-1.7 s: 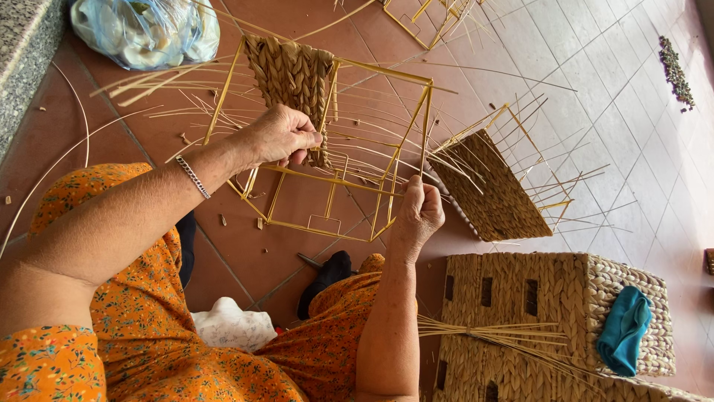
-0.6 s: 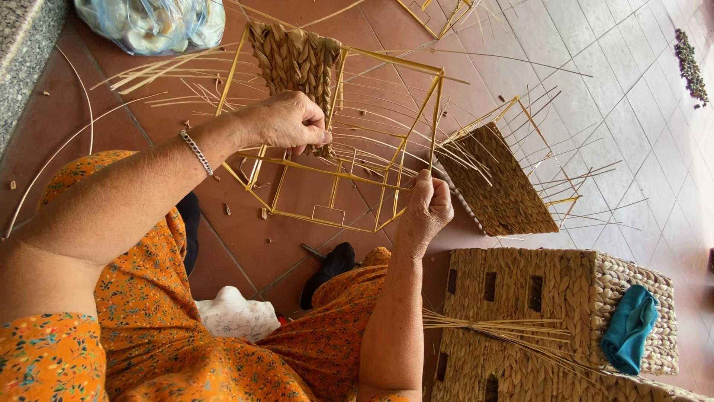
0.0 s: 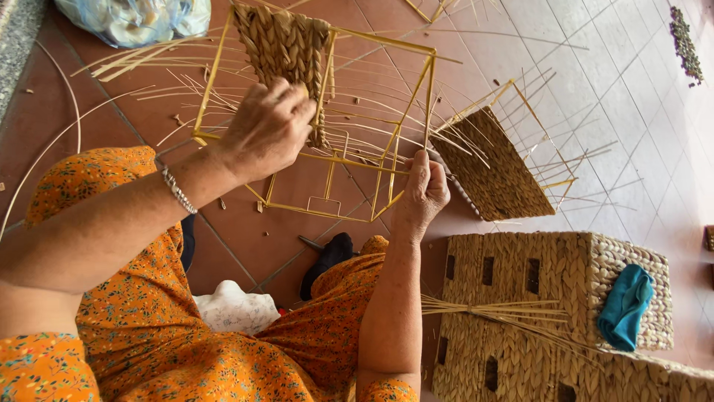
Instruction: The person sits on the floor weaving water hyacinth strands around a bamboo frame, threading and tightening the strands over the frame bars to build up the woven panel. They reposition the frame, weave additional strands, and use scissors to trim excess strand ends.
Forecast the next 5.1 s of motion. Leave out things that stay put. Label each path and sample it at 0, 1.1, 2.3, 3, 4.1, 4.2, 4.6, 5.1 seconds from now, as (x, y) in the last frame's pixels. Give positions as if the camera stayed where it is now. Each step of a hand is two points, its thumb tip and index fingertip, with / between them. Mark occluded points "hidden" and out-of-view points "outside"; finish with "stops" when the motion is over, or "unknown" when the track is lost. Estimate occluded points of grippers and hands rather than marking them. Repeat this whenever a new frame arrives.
yellow basket frame with partly woven panel: (321, 112) (271, 83) (259, 100) (347, 64) (304, 167) (304, 172) (306, 186) (300, 189)
left hand: (306, 127)/(303, 114) (336, 105)/(319, 123) (247, 43)/(256, 61) (247, 70)/(258, 70) (119, 194)/(117, 186) (117, 194)/(117, 188) (132, 204)/(134, 190) (317, 220)/(318, 202)
right hand: (424, 157)/(412, 167) (315, 147)/(331, 160) (314, 186)/(322, 161) (373, 141)/(376, 148) (276, 256)/(300, 247) (274, 266)/(299, 253) (270, 281)/(294, 265) (267, 278)/(287, 260)

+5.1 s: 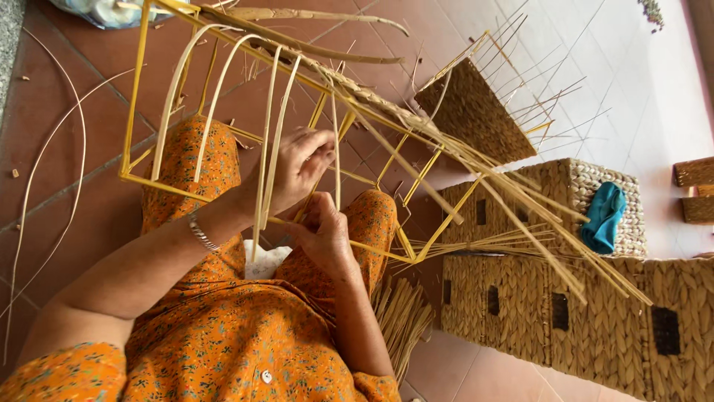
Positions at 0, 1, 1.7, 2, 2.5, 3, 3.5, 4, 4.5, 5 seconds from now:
yellow basket frame with partly woven panel: (307, 140) (302, 134) (302, 139) (302, 135) (300, 141) (304, 132) (292, 135) (297, 144) (285, 144) (293, 150)
left hand: (332, 154)/(331, 138) (349, 112)/(349, 118) (334, 147)/(338, 125) (338, 153)/(338, 137) (334, 171)/(337, 163) (339, 139)/(350, 136) (341, 114)/(346, 116) (349, 121)/(355, 107) (349, 122)/(358, 117) (353, 123)/(355, 125)
right hand: (286, 224)/(302, 207) (285, 220)/(301, 202) (303, 210)/(311, 195) (312, 202)/(306, 189) (310, 206)/(310, 201) (307, 210)/(311, 209) (343, 179)/(347, 162) (377, 133)/(376, 115) (376, 133)/(367, 142) (369, 146)/(374, 148)

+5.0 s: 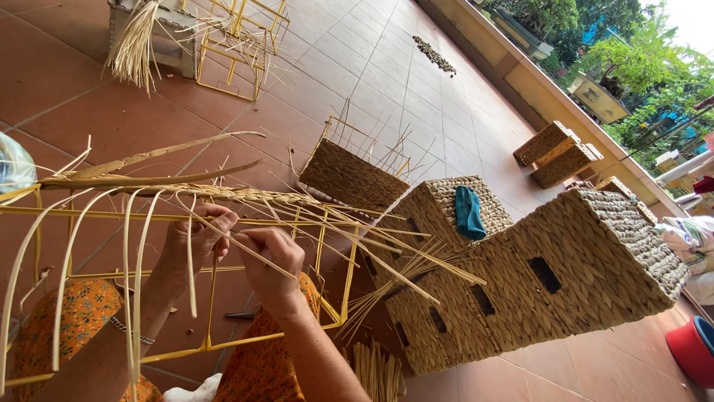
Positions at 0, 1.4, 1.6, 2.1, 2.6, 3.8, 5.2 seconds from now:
yellow basket frame with partly woven panel: (178, 262) (185, 256) (186, 257) (172, 255) (177, 255) (175, 254) (184, 248)
left hand: (230, 219)/(234, 220) (236, 227)/(233, 226) (235, 227)/(231, 225) (236, 221)/(242, 214) (209, 230)/(208, 215) (189, 214)/(189, 214) (123, 230)/(113, 231)
right hand: (242, 231)/(249, 230) (311, 233)/(311, 221) (321, 235)/(318, 222) (299, 231)/(297, 217) (250, 212)/(266, 204) (215, 222)/(216, 207) (196, 226)/(196, 217)

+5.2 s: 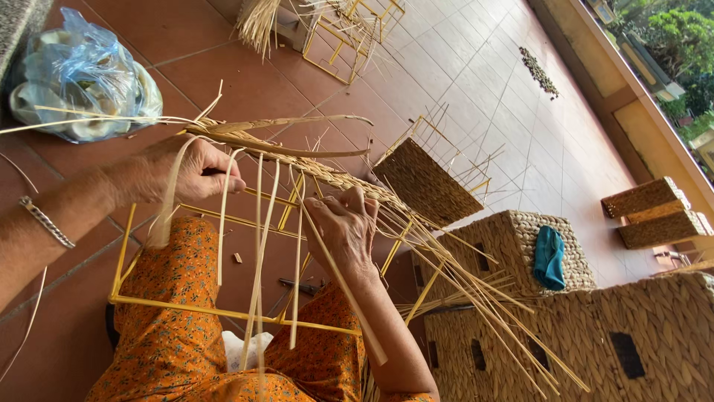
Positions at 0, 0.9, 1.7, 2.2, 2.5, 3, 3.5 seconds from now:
yellow basket frame with partly woven panel: (284, 223) (272, 220) (278, 223) (275, 226) (276, 226) (274, 229) (288, 238)
left hand: (239, 192)/(230, 190) (214, 184)/(206, 187) (243, 197)/(252, 195) (230, 197)/(243, 189) (269, 210)/(269, 196) (267, 200)/(272, 195) (285, 207)/(275, 199)
right hand: (302, 208)/(304, 200) (272, 197)/(275, 200) (274, 201)/(273, 192) (296, 209)/(305, 200) (299, 205)/(303, 195) (369, 274)/(377, 272) (430, 264)/(431, 259)

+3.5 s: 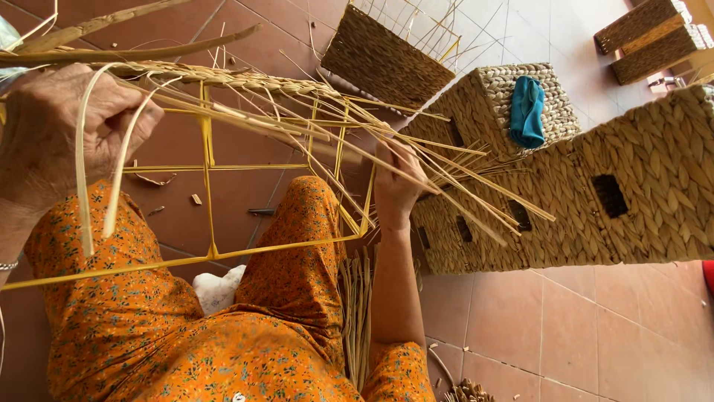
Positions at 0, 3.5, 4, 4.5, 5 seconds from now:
yellow basket frame with partly woven panel: (190, 156) (197, 64) (177, 22) (123, 26) (120, 28)
left hand: (161, 117)/(141, 109) (145, 7)/(140, 5) (280, 116)/(285, 101) (289, 103)/(288, 106) (297, 103)/(299, 83)
right hand: (384, 146)/(385, 140) (382, 118)/(363, 138) (366, 84)/(342, 106) (333, 69)/(313, 89) (330, 70)/(306, 86)

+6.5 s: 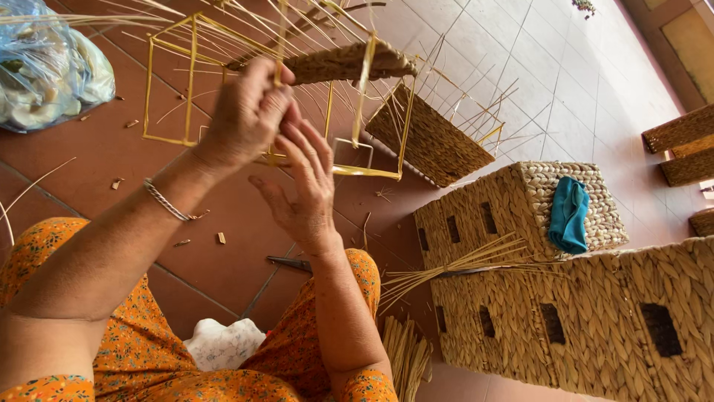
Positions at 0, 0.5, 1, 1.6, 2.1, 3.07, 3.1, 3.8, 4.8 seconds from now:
yellow basket frame with partly woven panel: (284, 89) (278, 92) (256, 84) (238, 108) (233, 119) stops
left hand: (288, 86)/(291, 84) (222, 66)/(231, 70) (139, 48)/(146, 61) (201, 71)/(208, 72) (232, 64)/(224, 66) (223, 74)/(231, 78) (221, 74)/(231, 79) (224, 120)/(230, 119) (223, 137)/(216, 108)
right hand: (272, 172)/(295, 145) (372, 175)/(365, 174) (376, 159)/(358, 166) (333, 173)/(317, 179) (325, 179)/(311, 187) (315, 178)/(304, 187) (316, 178)/(305, 187) (326, 177)/(313, 185) (328, 173)/(314, 181)

